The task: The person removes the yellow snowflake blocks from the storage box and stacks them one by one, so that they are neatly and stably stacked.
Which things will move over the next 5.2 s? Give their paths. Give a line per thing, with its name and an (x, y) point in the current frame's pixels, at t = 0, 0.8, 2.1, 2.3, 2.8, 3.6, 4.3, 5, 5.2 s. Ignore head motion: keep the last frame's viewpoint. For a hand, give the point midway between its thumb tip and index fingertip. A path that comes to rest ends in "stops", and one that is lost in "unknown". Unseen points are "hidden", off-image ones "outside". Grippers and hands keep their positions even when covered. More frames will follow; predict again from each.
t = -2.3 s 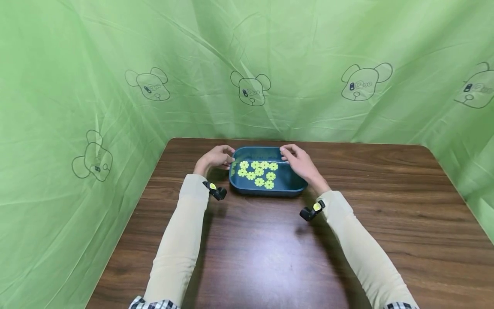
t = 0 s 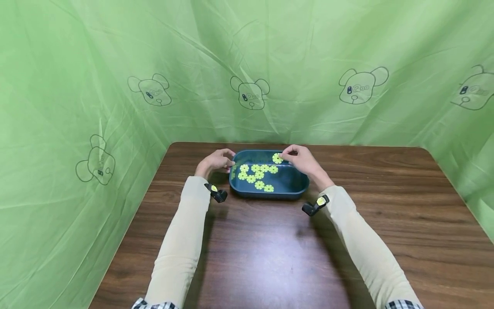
yellow snowflake block: (277, 159) (306, 155) (326, 174) stops
right hand: (280, 155) (311, 153) (332, 172) (333, 173) (334, 173) (320, 157) (295, 152) (277, 160) (276, 163)

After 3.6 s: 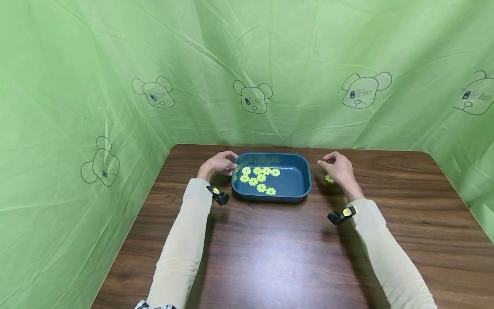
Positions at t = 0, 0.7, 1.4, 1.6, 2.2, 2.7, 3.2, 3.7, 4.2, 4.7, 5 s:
yellow snowflake block: (276, 173) (276, 173) (276, 173) (276, 173) (276, 173) (276, 176) (274, 175) (273, 167) (286, 161) (303, 160) (313, 160)
right hand: (323, 161) (298, 156) (280, 164) (278, 166) (275, 170) (277, 176) (276, 174) (276, 166) (291, 159) (307, 158) (318, 158)

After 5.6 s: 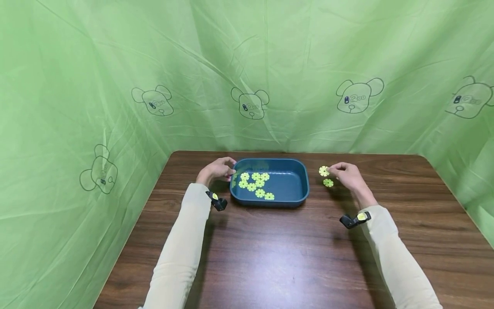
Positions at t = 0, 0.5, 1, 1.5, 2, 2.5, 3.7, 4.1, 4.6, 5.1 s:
yellow snowflake block: (324, 171) (329, 180) stops
right hand: (329, 169) (335, 178) (336, 181) (336, 181) (335, 172) (322, 161) (274, 177) (269, 187) (268, 197) (271, 198)

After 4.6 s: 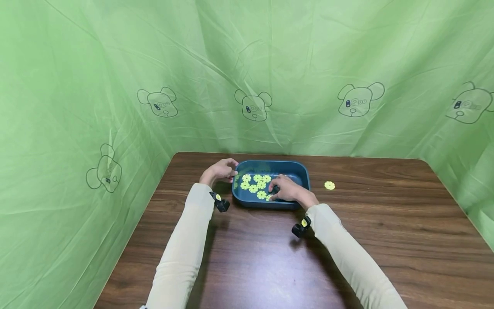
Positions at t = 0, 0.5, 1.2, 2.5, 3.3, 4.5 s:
yellow snowflake block: (269, 198) (271, 197) (272, 196) (277, 177) (300, 170) (329, 179)
right hand: (269, 197) (272, 199) (273, 198) (280, 175) (305, 168) (334, 179)

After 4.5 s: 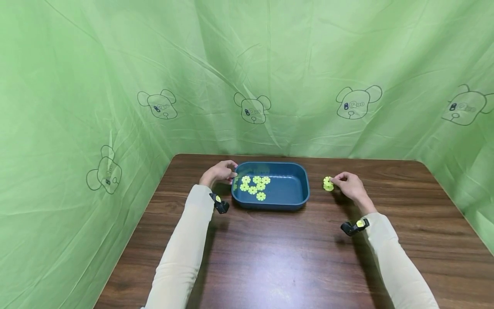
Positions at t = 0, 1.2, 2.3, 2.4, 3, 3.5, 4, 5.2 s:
right hand: (333, 180) (334, 185) (318, 168) (312, 168) (288, 171) (273, 178) (264, 190) (263, 196)

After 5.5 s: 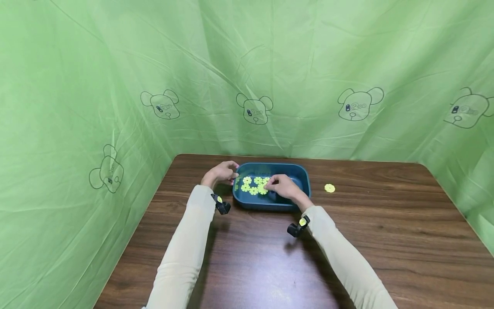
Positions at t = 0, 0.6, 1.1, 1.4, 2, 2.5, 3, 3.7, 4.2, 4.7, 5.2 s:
yellow snowflake block: (263, 189) (270, 181) (282, 175) (289, 173) (306, 172) (318, 177) (327, 182) (330, 186) stops
right hand: (265, 189) (273, 180) (286, 174) (293, 172) (311, 171) (323, 176) (333, 181) (336, 187) (336, 187) (339, 184) (336, 176)

